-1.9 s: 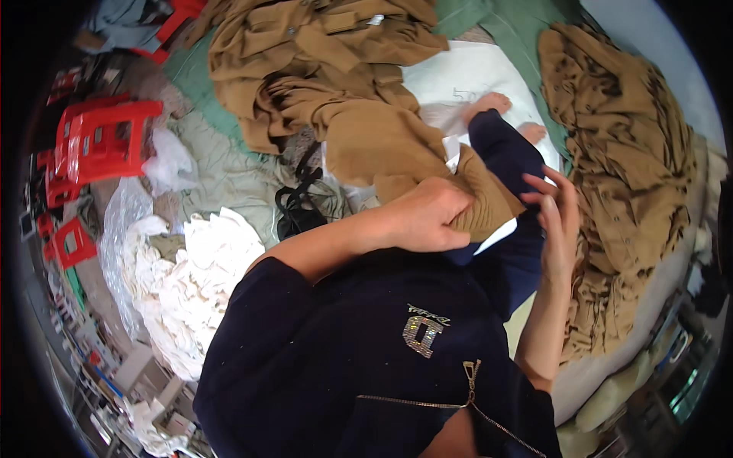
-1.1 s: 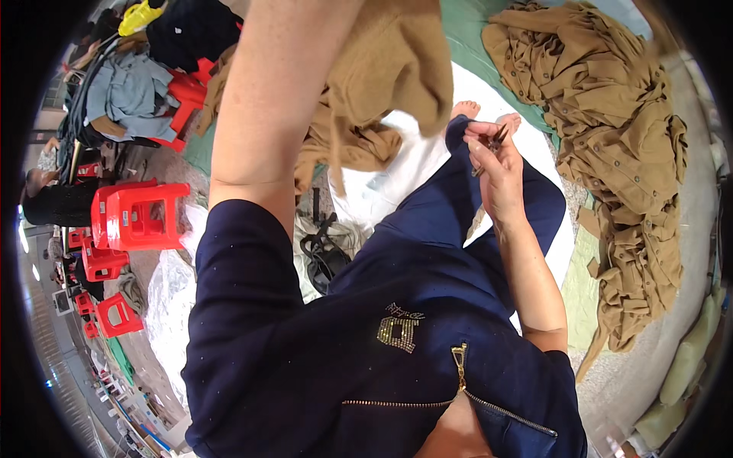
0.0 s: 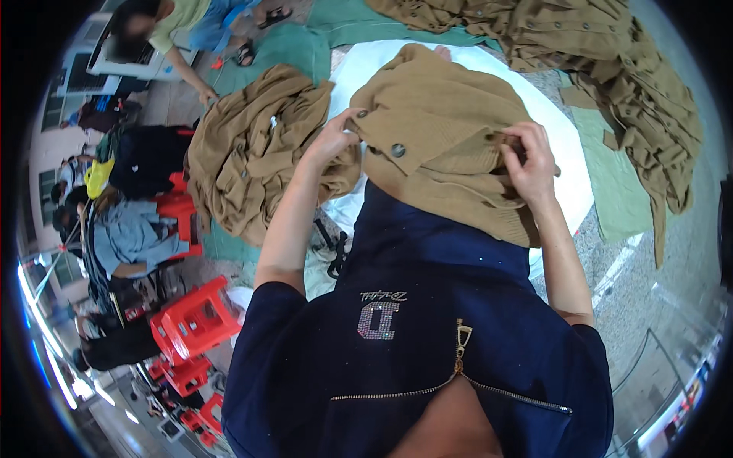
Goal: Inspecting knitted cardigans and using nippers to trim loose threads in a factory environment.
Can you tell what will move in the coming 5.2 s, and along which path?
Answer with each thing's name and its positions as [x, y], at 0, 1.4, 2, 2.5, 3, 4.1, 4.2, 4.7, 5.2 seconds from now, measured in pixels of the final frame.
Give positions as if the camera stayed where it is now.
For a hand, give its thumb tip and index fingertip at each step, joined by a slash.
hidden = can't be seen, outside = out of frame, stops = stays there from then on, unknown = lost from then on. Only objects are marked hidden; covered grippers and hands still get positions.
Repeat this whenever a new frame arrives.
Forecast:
brown knitted cardigan: [444, 137] [458, 141] [463, 143] [480, 111] [471, 115] [439, 157] [444, 165] [441, 173] [447, 172]
small dark thread nippers: [512, 142] [575, 174] [655, 218] [715, 273] [713, 248] [482, 102] [485, 101] [495, 121] [486, 126]
left hand: [356, 140]/[365, 115] [393, 142]/[403, 120] [350, 128]/[355, 114] [204, 70]/[212, 53] unknown
right hand: [506, 148]/[506, 133] [561, 168]/[566, 157] [576, 167]/[578, 158] unknown

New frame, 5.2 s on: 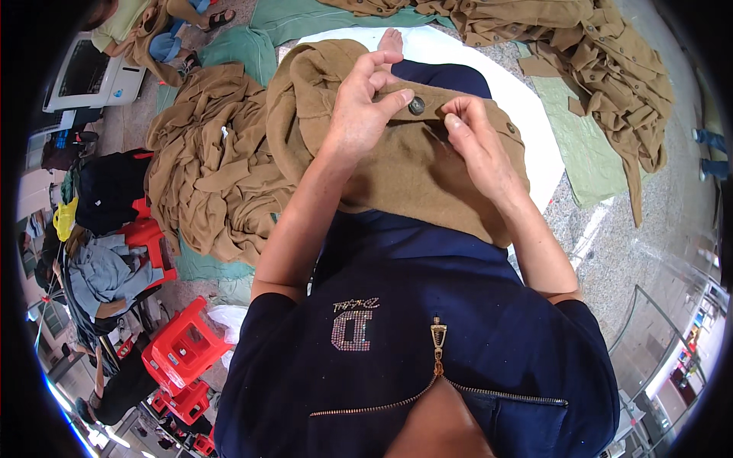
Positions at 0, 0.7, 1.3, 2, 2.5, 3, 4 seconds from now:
brown knitted cardigan: [407, 160] [400, 163] [398, 162] [406, 150] [414, 172] [388, 128] [459, 82]
small dark thread nippers: [444, 105] [431, 113] [427, 113] [494, 109] [402, 127] hidden hidden
left hand: [409, 94]/[399, 61] [405, 92]/[388, 64] [406, 94]/[389, 65] [334, 95]/[331, 56] [338, 111]/[334, 67] [267, 109]/[255, 96] [125, 35]/[121, 28]
right hand: [445, 122]/[449, 120] [441, 123]/[445, 115] [433, 122]/[438, 115] [482, 118]/[475, 104] [398, 134]/[387, 112] [465, 53]/[468, 35] unknown

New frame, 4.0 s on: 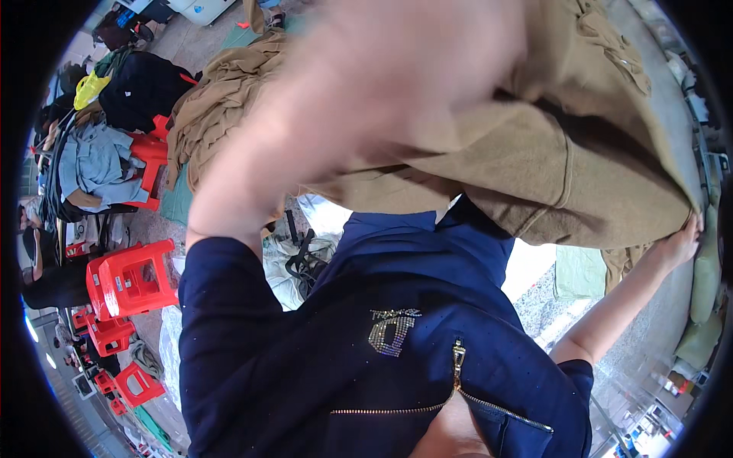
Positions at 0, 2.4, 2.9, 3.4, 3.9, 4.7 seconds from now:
brown knitted cardigan: [527, 149] [428, 180] [424, 180] [436, 191] [435, 189] [431, 184]
small dark thread nippers: hidden [503, 119] [463, 164] [447, 147] [473, 138] [530, 144]
left hand: outside [413, 114]/[413, 116] [444, 126]/[448, 118] [431, 146]/[432, 125] [438, 148]/[421, 138] [350, 129]/[343, 135]
right hand: [691, 213]/[691, 210] [493, 122]/[483, 106] [460, 140]/[460, 130] [437, 141]/[437, 118] [448, 143]/[456, 141] [513, 143]/[512, 131]

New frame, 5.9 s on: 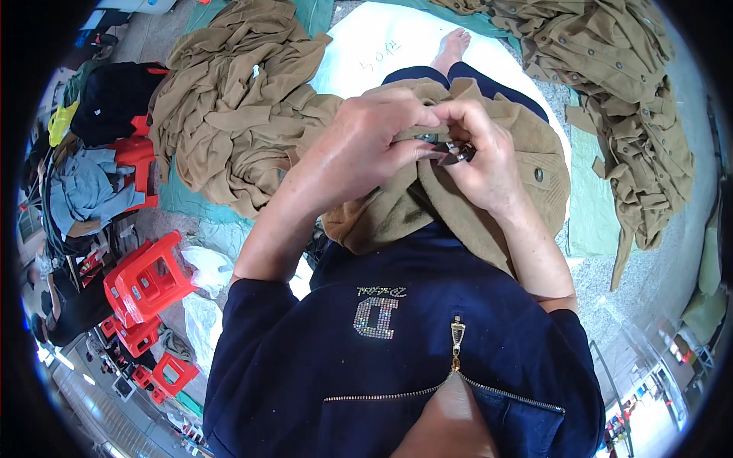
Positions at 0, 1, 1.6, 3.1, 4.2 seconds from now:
brown knitted cardigan: [435, 189] [435, 169] [428, 185] [443, 191] [444, 193]
small dark thread nippers: [450, 152] [523, 137] [472, 183] [471, 145] [479, 153]
left hand: [427, 144]/[429, 120] [351, 131]/[349, 127] [433, 102]/[429, 121] [437, 161]/[450, 131] [443, 165]/[429, 146]
right hand: [434, 143]/[442, 120] [513, 141]/[508, 129] [469, 155]/[470, 136] [444, 152]/[453, 136] [452, 148]/[466, 145]

